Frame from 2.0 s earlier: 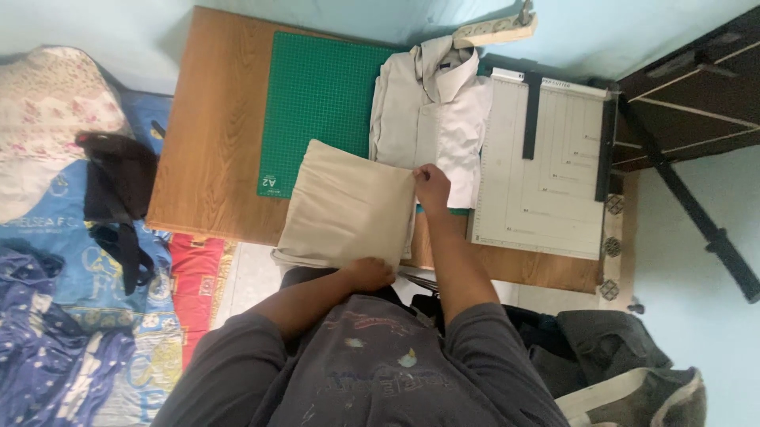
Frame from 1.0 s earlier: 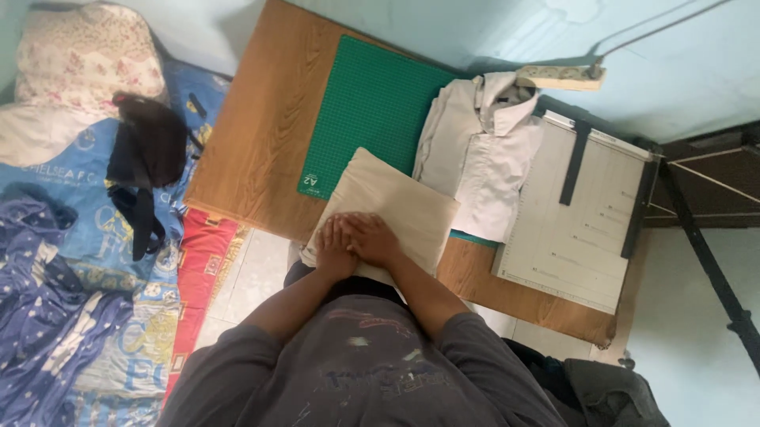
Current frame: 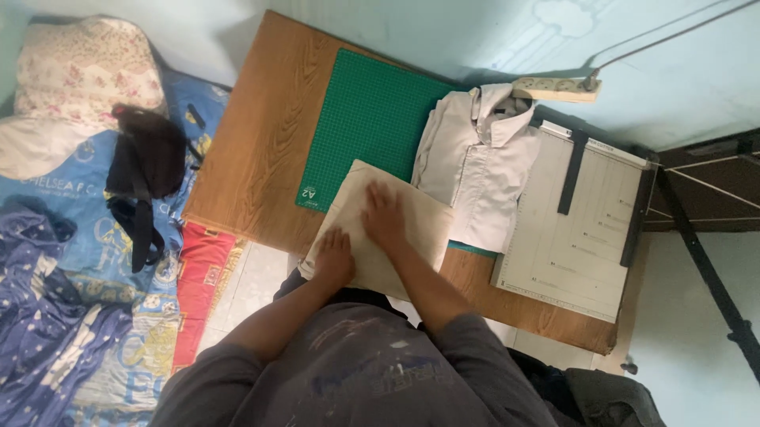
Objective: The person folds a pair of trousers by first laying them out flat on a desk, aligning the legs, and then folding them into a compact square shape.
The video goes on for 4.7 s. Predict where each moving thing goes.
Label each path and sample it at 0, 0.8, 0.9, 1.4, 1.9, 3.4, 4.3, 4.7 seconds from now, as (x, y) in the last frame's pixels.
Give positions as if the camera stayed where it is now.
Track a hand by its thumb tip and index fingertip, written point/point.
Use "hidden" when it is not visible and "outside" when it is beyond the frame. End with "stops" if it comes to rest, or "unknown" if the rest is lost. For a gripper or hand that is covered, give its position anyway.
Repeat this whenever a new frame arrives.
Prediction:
beige folded trousers: (382, 230) (374, 249) (372, 252) (371, 258) (369, 257) (369, 253) (409, 271) (414, 261)
left hand: (351, 254)/(348, 229) (359, 239)/(353, 182) (350, 242)/(350, 183) (352, 248)/(339, 182) (334, 283)/(318, 233) (337, 244)/(336, 234) (392, 375)/(404, 348) (341, 247)/(331, 216)
right hand: (362, 212)/(368, 186) (379, 250)/(409, 224) (378, 253)/(416, 226) (376, 262)/(426, 232) (383, 262)/(420, 234) (397, 289)/(414, 269) (434, 263)/(409, 234) (446, 245)/(422, 211)

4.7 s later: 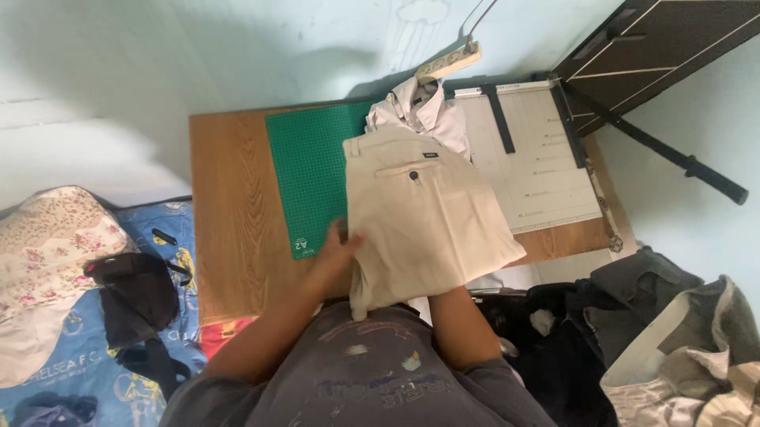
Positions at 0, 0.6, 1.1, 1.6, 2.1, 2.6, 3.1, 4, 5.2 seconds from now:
beige folded trousers: (425, 219) (344, 219) (325, 197) (326, 187) stops
left hand: (361, 234)/(343, 218) (297, 222)/(288, 208) (273, 225)/(264, 223) (284, 236)/(274, 240) (269, 240)/(265, 245) (289, 226)/(284, 214) (320, 209)/(313, 191) (322, 193)/(311, 169) (289, 219)/(278, 199)
right hand: (444, 192)/(413, 178) (408, 187)/(377, 177) (376, 207)/(376, 206) (377, 220)/(388, 219) (389, 218)/(393, 221) (364, 218)/(373, 204) (331, 205)/(335, 182) (338, 195)/(353, 158) (342, 227)/(343, 202)

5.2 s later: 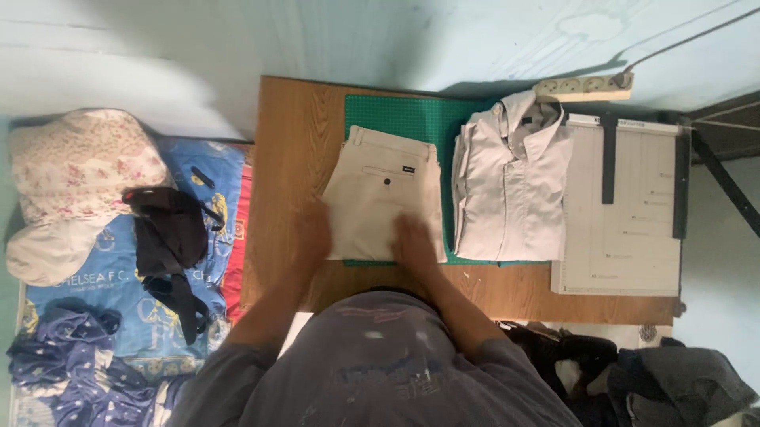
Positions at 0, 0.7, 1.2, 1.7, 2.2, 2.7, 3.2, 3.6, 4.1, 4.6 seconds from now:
beige folded trousers: (382, 197) (376, 197) (377, 194) (377, 195) (378, 194) (383, 190) (380, 198) (381, 195) (389, 228) (452, 249)
left hand: (337, 224)/(331, 199) (307, 256)/(299, 240) (293, 251)/(290, 242) (283, 245)/(278, 243) (290, 243)/(286, 238) (328, 208)/(311, 194) (343, 199)/(329, 186) (345, 198)/(336, 192) (345, 225)/(344, 211) (412, 237)/(412, 221)
right hand: (391, 244)/(398, 217) (417, 260)/(438, 237) (443, 252)/(442, 253) (443, 255)/(446, 253) (431, 248)/(440, 241) (426, 222)/(443, 210) (421, 207)/(437, 202) (421, 204)/(427, 206) (439, 238)/(444, 228) (510, 278)/(512, 270)

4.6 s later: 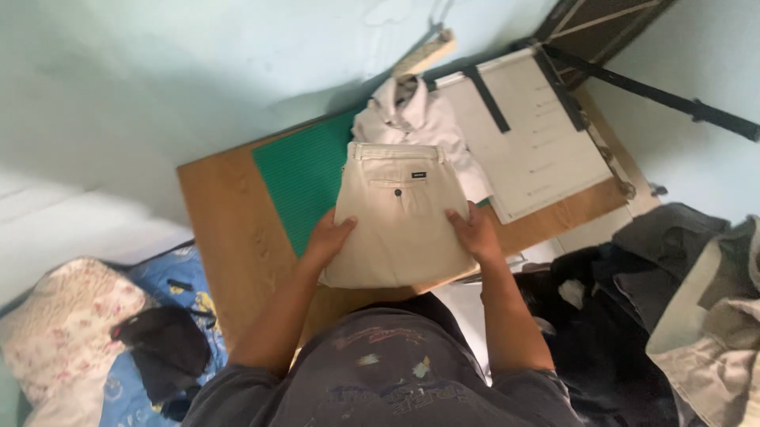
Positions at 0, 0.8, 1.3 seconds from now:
beige folded trousers: (398, 216) (544, 152) (537, 139)
left hand: (354, 218)/(353, 208) (509, 167)/(497, 166) (506, 153)/(496, 156)
right hand: (448, 211)/(452, 207) (588, 124)/(594, 113) (575, 114)/(581, 104)

